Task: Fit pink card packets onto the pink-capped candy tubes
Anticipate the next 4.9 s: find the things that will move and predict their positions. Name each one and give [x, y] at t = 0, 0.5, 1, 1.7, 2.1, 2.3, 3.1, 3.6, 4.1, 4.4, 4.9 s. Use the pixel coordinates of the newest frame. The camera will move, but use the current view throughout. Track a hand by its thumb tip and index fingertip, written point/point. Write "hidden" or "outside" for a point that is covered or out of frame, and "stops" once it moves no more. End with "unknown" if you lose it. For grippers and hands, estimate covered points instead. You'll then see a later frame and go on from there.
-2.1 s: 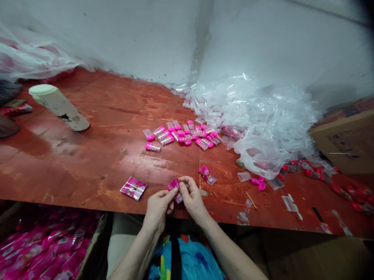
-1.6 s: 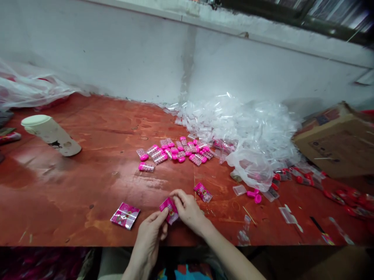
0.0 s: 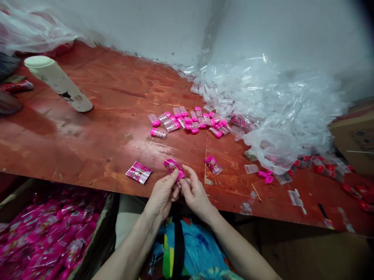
pink card packet: [171, 166] [174, 170] [191, 167] [211, 158] stops
pink card packet: [139, 173] [139, 173] [139, 173] [139, 173] [139, 173] [139, 173] [131, 174] [166, 179] stops
pink-capped candy tube: hidden hidden hidden hidden hidden [176, 161] [177, 171] [179, 172] [181, 180] stops
left hand: [178, 169]/[179, 186] [182, 175]/[181, 189] [190, 180]/[195, 183] [175, 178]/[177, 175] [177, 180]/[179, 179] [168, 182]/[171, 180] [136, 182]/[142, 178] [162, 186]/[159, 177] [169, 182]/[169, 193] stops
right hand: [181, 179]/[181, 167] [184, 178]/[181, 169] [197, 178]/[194, 165] [187, 135]/[186, 130] [181, 146]/[179, 139] [176, 165]/[175, 156] [171, 171]/[171, 167] [171, 177]/[174, 165] [172, 182]/[175, 174] [172, 183]/[176, 175] [174, 182]/[178, 172]

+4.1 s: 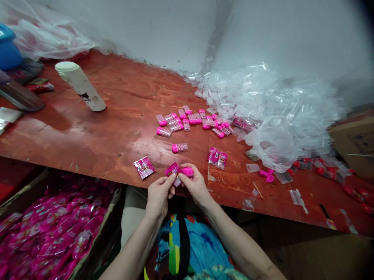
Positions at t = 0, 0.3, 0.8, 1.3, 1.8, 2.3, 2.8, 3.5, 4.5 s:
pink-capped candy tube: [187, 173] [187, 174] [188, 173] [188, 177] [189, 182] [190, 179] [187, 181] [187, 181] [184, 179]
right hand: [179, 174]/[181, 168] [179, 175]/[181, 169] [180, 174]/[183, 166] [188, 176]/[184, 168] [194, 175]/[182, 171] [184, 181]/[188, 171] [181, 184]/[185, 173] [180, 185]/[184, 173] [181, 182]/[182, 173]

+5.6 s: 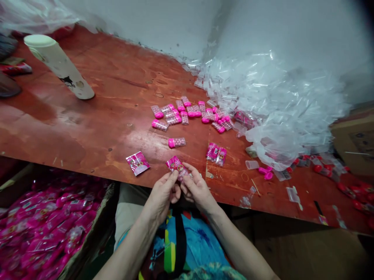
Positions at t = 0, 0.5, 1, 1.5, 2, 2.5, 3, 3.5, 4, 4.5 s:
pink card packet: [213, 152] [213, 152] [213, 152] [213, 152] [213, 152] [213, 152] [213, 152] [213, 152] [213, 152] [208, 145]
pink card packet: [175, 165] [171, 171] [172, 171] [169, 171] [170, 171] [170, 172] [170, 173] [171, 174] stops
pink-capped candy tube: [182, 173] [179, 176] [177, 175] [175, 175] [176, 175] [176, 176] [176, 177] [176, 178] [173, 181] [173, 182]
left hand: [178, 170]/[182, 179] [176, 171]/[178, 174] [171, 169]/[171, 169] [169, 168]/[165, 164] [169, 169]/[167, 167] stops
right hand: [183, 177]/[181, 165] [178, 180]/[176, 170] [177, 179]/[175, 170] [175, 179]/[174, 169] [174, 177]/[173, 172] [174, 178]/[173, 172] [174, 180]/[173, 172] [175, 181]/[174, 173] [192, 174]/[191, 165] [208, 155]/[208, 147]

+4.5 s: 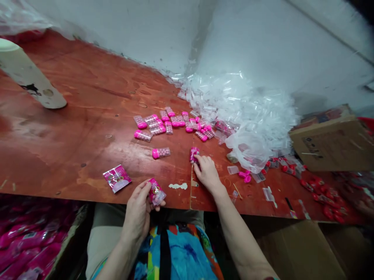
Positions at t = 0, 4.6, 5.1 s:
pink-capped candy tube: [161, 152] [175, 181] [175, 181]
pile of pink-capped candy tubes: [174, 124] [181, 151] [181, 151]
left hand: [155, 183]/[154, 183] [167, 191]/[163, 186] [164, 196]/[165, 190]
right hand: [194, 165]/[194, 157] [199, 155]/[199, 146] unknown

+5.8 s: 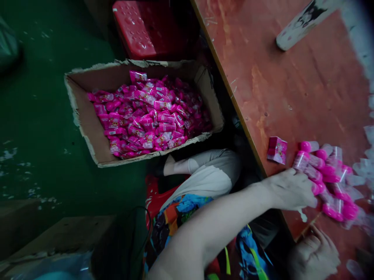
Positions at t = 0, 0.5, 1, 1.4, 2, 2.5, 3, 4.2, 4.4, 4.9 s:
pink card packet: [277, 150] [277, 150] [277, 150] [277, 150] [282, 143] [287, 143] [315, 174] [305, 184] [296, 187] [296, 182]
left hand: [308, 199]/[303, 200] [201, 161]/[197, 159] [182, 180]/[179, 172] [221, 167]/[215, 172] [293, 161]/[297, 149] [298, 161]/[299, 156] [330, 196]/[335, 182] [342, 204]/[311, 200] [330, 202]/[301, 201] [330, 194]/[303, 193]
right hand: [308, 236]/[314, 219] [311, 236]/[318, 219] [311, 235]/[314, 221] [332, 240]/[332, 229] [324, 211]/[327, 201] [317, 199]/[318, 190] [350, 189]/[341, 180] [332, 198]/[333, 188] [325, 200]/[326, 191] [338, 215]/[338, 199]

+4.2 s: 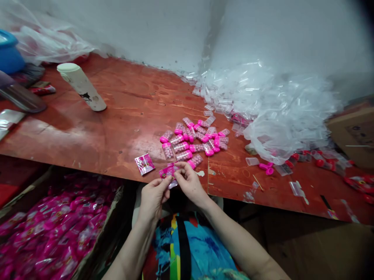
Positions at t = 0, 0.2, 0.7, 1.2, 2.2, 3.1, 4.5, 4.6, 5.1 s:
pink-capped candy tube: [195, 162] [195, 162] [193, 163] [195, 172] [192, 178] [186, 187] [181, 191] [181, 191] [178, 189]
pink card packet: [169, 174] [168, 180] [163, 180] [163, 175] [169, 180] [169, 181] [168, 181] [167, 182] [165, 179]
left hand: [173, 176]/[170, 186] [173, 178]/[168, 190] [164, 178]/[163, 187] [166, 175]/[164, 183] [171, 179]/[170, 184] [172, 181]/[171, 187] [179, 185]/[179, 197] [177, 185]/[178, 196] [171, 185]/[174, 195]
right hand: [175, 173]/[174, 165] [176, 176]/[172, 170] [197, 168]/[189, 161] [195, 176]/[193, 173] [190, 181]/[188, 180] [183, 190]/[181, 187] [181, 199]/[178, 181] [178, 201]/[177, 180] [178, 196]/[175, 180]

